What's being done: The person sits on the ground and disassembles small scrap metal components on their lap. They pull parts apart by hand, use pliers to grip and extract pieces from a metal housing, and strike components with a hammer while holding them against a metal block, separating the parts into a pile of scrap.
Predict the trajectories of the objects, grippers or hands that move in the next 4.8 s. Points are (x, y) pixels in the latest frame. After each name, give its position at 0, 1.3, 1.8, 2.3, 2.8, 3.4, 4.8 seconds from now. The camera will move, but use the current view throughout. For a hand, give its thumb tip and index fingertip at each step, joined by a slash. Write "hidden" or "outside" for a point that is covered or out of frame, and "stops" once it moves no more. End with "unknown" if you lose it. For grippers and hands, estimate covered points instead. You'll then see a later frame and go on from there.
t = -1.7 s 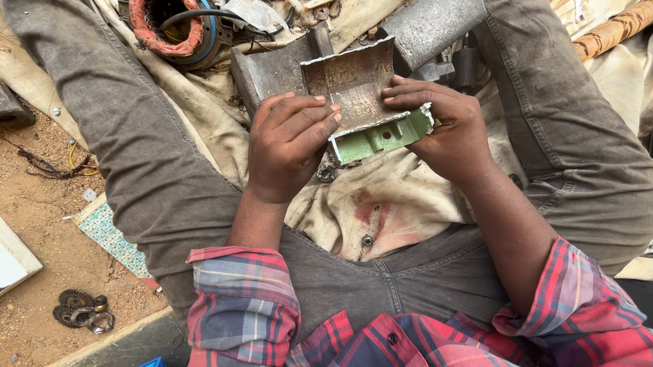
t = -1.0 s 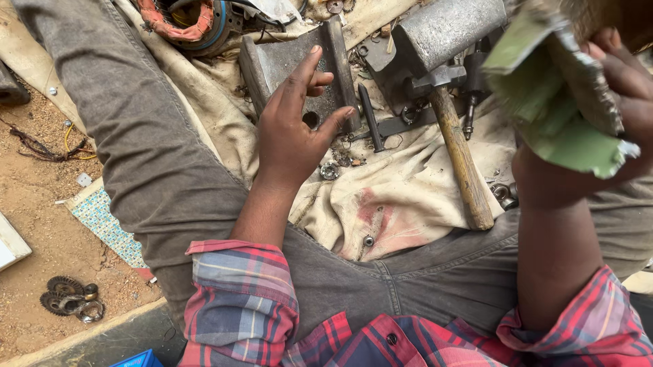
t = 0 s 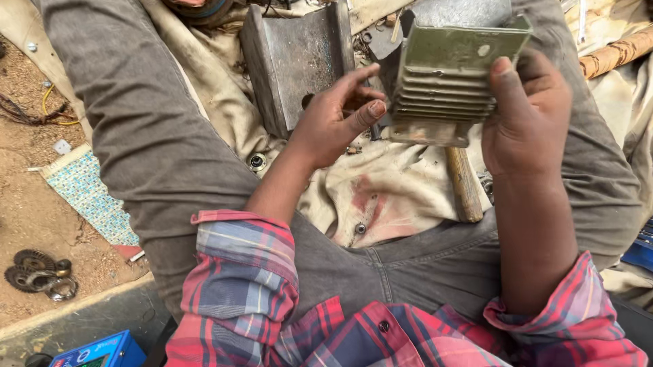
green finned metal housing piece: (454, 82) (484, 49) (638, 29) (641, 57) outside stops
left hand: (385, 107)/(376, 66) (354, 78)/(349, 71) (368, 102)/(356, 81) (363, 102)/(354, 79) (361, 103)/(353, 80) (367, 111)/(358, 77) (366, 95)/(343, 72)
right hand: (500, 72)/(490, 64) (529, 49)/(509, 51) outside/(643, 28) outside (506, 69)/(546, 26) (499, 61)/(540, 20) (539, 39)/(594, 5)

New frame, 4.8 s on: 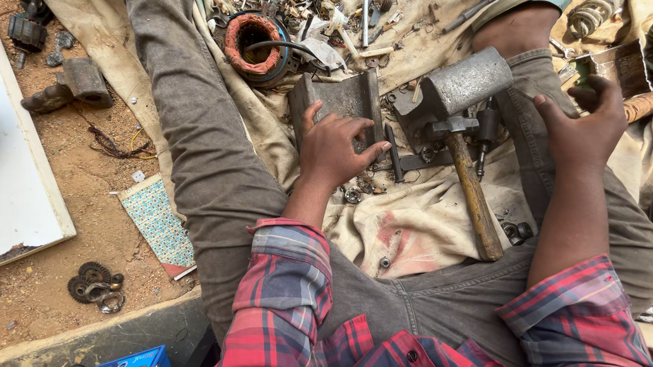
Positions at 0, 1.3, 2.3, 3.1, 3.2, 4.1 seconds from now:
dark steel punch: (394, 153) (385, 152) (402, 155) (365, 179) (356, 177) (364, 179)
left hand: (390, 146)/(370, 127) (373, 143)/(369, 134) (333, 122)/(295, 81) (373, 130)/(376, 116) (380, 126)/(384, 115) (355, 156)/(352, 147)
right hand: (540, 104)/(585, 78) (393, 178)/(400, 164) (405, 166)/(402, 156) (382, 210)/(374, 165) (376, 227)/(365, 169) (377, 197)/(378, 178)

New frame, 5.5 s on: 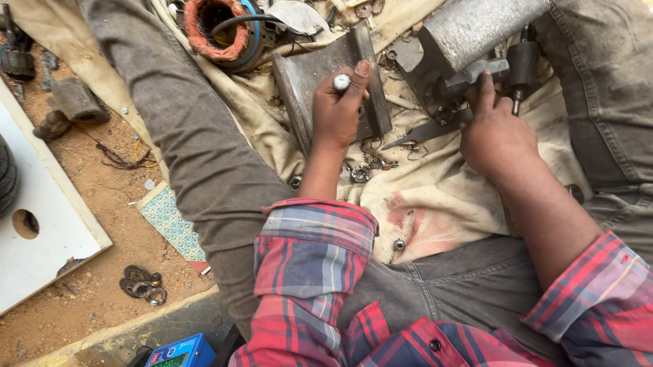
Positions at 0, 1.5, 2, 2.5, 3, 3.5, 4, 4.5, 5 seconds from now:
wooden-handled hammer: (490, 122) (425, 146) (431, 161) (433, 168) (448, 158) (447, 174) (449, 167) (469, 155) (466, 145)
dark steel punch: (342, 86) hidden hidden hidden hidden (376, 100) (379, 94) (323, 84) (349, 94)
left hand: (364, 69)/(364, 95) (386, 91)/(390, 90) (399, 78)/(395, 86) (397, 80)/(397, 84) (409, 87)/(404, 85) (408, 83)/(401, 78) (403, 73)/(398, 79) (271, 61)/(321, 67) (310, 61)/(334, 93)
right hand: (464, 125)/(495, 68) (411, 132)/(417, 79) (425, 145)/(424, 113) (402, 130)/(395, 105) (431, 123)/(424, 103) (422, 143)/(430, 91) (419, 143)/(419, 127) (448, 126)/(446, 89) (455, 136)/(445, 114)

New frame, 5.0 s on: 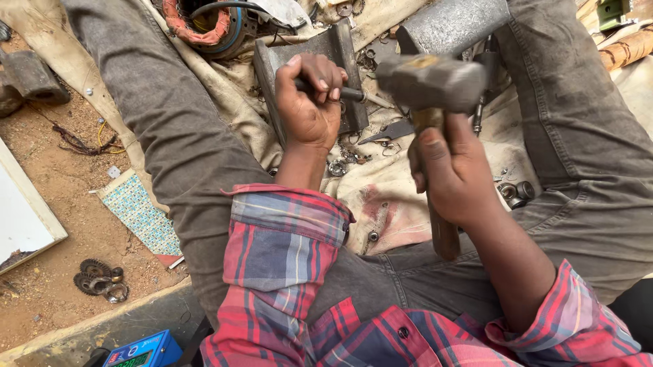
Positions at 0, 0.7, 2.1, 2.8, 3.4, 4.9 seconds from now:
wooden-handled hammer: (435, 143) (441, 147) (408, 176) (407, 179) (405, 180) (412, 179)
dark steel punch: (329, 89) (317, 93) (349, 123) (314, 78) (353, 109) (347, 119)
small round metal bearing: (338, 107) (338, 107) hidden hidden hidden (388, 108)
left hand: (292, 54)/(314, 87) (271, 54)/(296, 89) (293, 50)/(320, 110) (342, 58)/(339, 80) (353, 110)/(352, 100) (386, 114)/(387, 102)
right hand: (425, 133)/(417, 114) (438, 125)/(435, 89) (375, 156)/(390, 150) (394, 139)/(412, 101) (381, 146)/(407, 99) (381, 124)/(396, 115)

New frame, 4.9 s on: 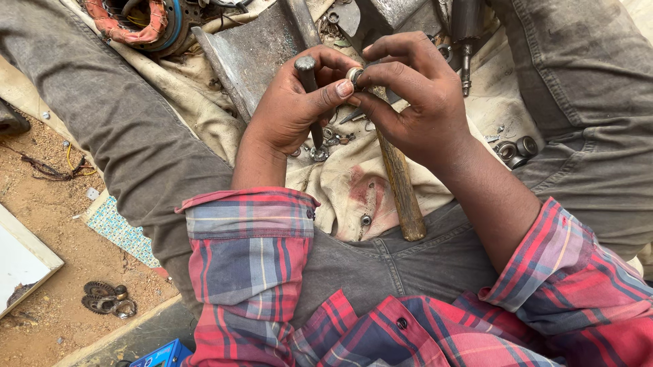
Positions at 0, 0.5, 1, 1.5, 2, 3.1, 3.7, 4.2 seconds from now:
dark steel punch: (311, 97) (314, 94) (312, 76) (289, 70) (283, 93) (301, 113) (249, 72) (283, 62)
small round metal bearing: (355, 76) (358, 79) (358, 74) (369, 66) (344, 95) hidden (339, 96) (331, 87)
left hand: (353, 84)/(354, 69) (357, 87)/(352, 75) (364, 87)/(353, 62) (328, 52)/(333, 47) (230, 71)/(283, 100) (339, 96)/(341, 110) (266, 40)/(281, 58) (311, 40)/(312, 56)
right hand: (350, 97)/(363, 83) (364, 97)/(367, 86) (378, 75)/(364, 67) (389, 63)/(381, 64) (359, 90)/(342, 88) (352, 94)/(336, 92) (340, 109)/(341, 85) (335, 102)/(335, 82)

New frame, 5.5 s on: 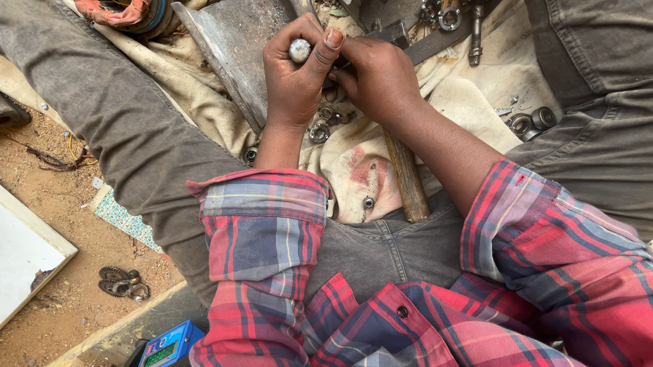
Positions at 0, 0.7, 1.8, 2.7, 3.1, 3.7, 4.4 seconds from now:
wooden-handled hammer: (400, 148) (400, 148) (397, 132) (410, 150) (450, 120) (414, 115) (413, 111)
dark steel punch: (301, 52) (299, 52) (321, 48) (337, 44) (329, 49) (262, 40) (337, 88)
left hand: (336, 36)/(325, 57) (335, 32)/(325, 60) (357, 28)/(330, 60) (371, 35)/(359, 44) (365, 32)/(348, 54) (290, 14)/(286, 47) (352, 110)/(323, 75)
right hand: (334, 76)/(337, 55) (335, 74)/(339, 61) (374, 93)/(392, 22) (370, 108)/(408, 8) (417, 55)/(429, 22) (392, 97)/(412, 12) outside

